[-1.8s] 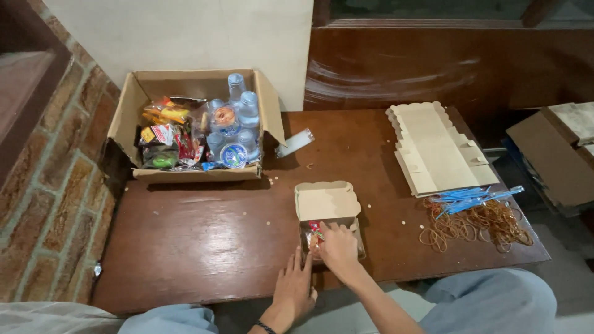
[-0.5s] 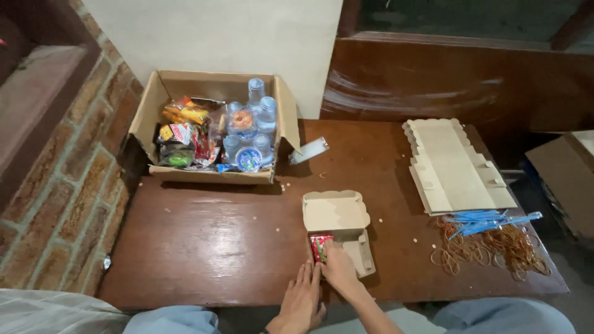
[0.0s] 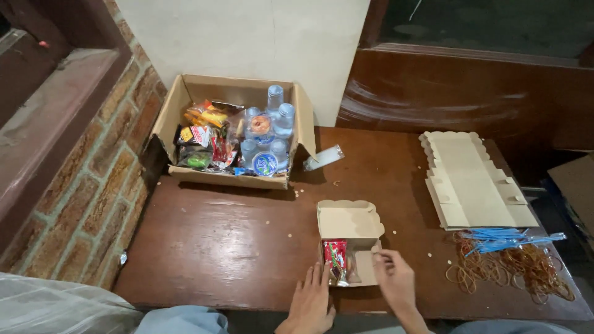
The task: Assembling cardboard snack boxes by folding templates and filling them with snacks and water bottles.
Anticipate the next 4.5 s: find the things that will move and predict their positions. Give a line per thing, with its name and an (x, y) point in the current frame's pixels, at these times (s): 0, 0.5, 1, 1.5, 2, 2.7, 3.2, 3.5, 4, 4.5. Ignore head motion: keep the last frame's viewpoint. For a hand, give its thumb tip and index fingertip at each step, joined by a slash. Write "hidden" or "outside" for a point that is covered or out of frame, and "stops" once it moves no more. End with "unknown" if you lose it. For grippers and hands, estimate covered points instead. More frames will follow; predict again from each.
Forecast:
sealed water cup with blue lid: (265, 164) (265, 164) (266, 163) (295, 226) (347, 307) (369, 260) (358, 256) (359, 258) (360, 261) (363, 261)
left hand: (333, 308)/(327, 264) (278, 191)/(263, 172) (278, 169)/(254, 158) (303, 235)/(288, 207) (353, 306)/(347, 294) (342, 317)/(348, 282) (338, 315)/(346, 283) (337, 315)/(348, 284) (337, 310)/(347, 280) (333, 298)/(327, 257)
right hand: (379, 260)/(378, 255) (390, 287)/(390, 279) (385, 291)/(389, 281) (401, 276)/(398, 272) (342, 315)/(349, 287) (366, 261)/(378, 246) (353, 256)/(366, 246) (355, 260)/(368, 247) (354, 265)/(364, 242) (341, 266)/(334, 251)

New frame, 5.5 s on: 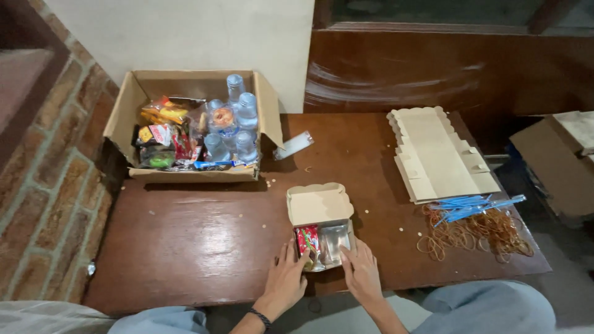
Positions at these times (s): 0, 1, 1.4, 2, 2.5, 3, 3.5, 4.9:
left hand: (303, 278)/(308, 250) (300, 276)/(304, 250) (298, 276)/(303, 250) (289, 281)/(299, 251) (293, 277)/(303, 249) stops
right hand: (344, 258)/(340, 248) (349, 249)/(350, 238) (395, 233)/(397, 217) (460, 227)/(459, 219) (473, 213)/(469, 209) (473, 215)/(469, 216) (471, 210)/(471, 210) (424, 220)/(416, 214)

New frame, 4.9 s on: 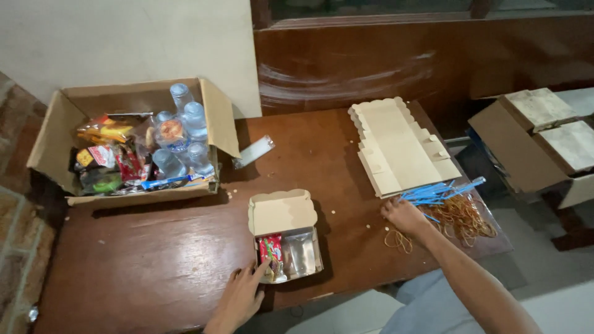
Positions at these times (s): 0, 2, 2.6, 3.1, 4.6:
small cardboard snack box: (285, 236) (292, 241) (292, 248) stops
left hand: (261, 290)/(270, 258) outside (269, 268)/(245, 236) (271, 268)/(257, 240) (270, 266)/(250, 235)
right hand: (393, 213)/(385, 208) (316, 214)/(312, 204) (318, 249)/(319, 237) (314, 241)/(314, 237) (318, 243)/(325, 213)

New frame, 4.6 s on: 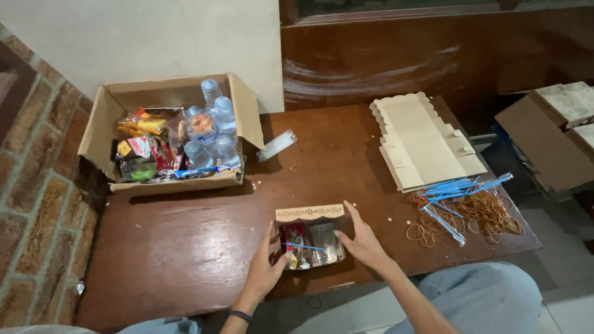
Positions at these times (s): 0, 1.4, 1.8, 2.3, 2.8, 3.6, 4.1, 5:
small cardboard snack box: (311, 238) (309, 244) (309, 241) (310, 240) (309, 240) (308, 237) (305, 234) (295, 245)
left hand: (290, 252)/(270, 222) (287, 276)/(296, 239) (282, 272)/(295, 242) (288, 264)/(286, 242) (289, 267)/(288, 245) (294, 280)/(304, 245) (298, 284)/(302, 243) (292, 292)/(291, 253)
right hand: (336, 232)/(343, 204) (343, 266)/(326, 228) (341, 262)/(326, 230) (343, 258)/(327, 231) (331, 269)/(327, 233) (320, 279)/(316, 234) (382, 232)/(382, 213) (414, 224)/(413, 214)

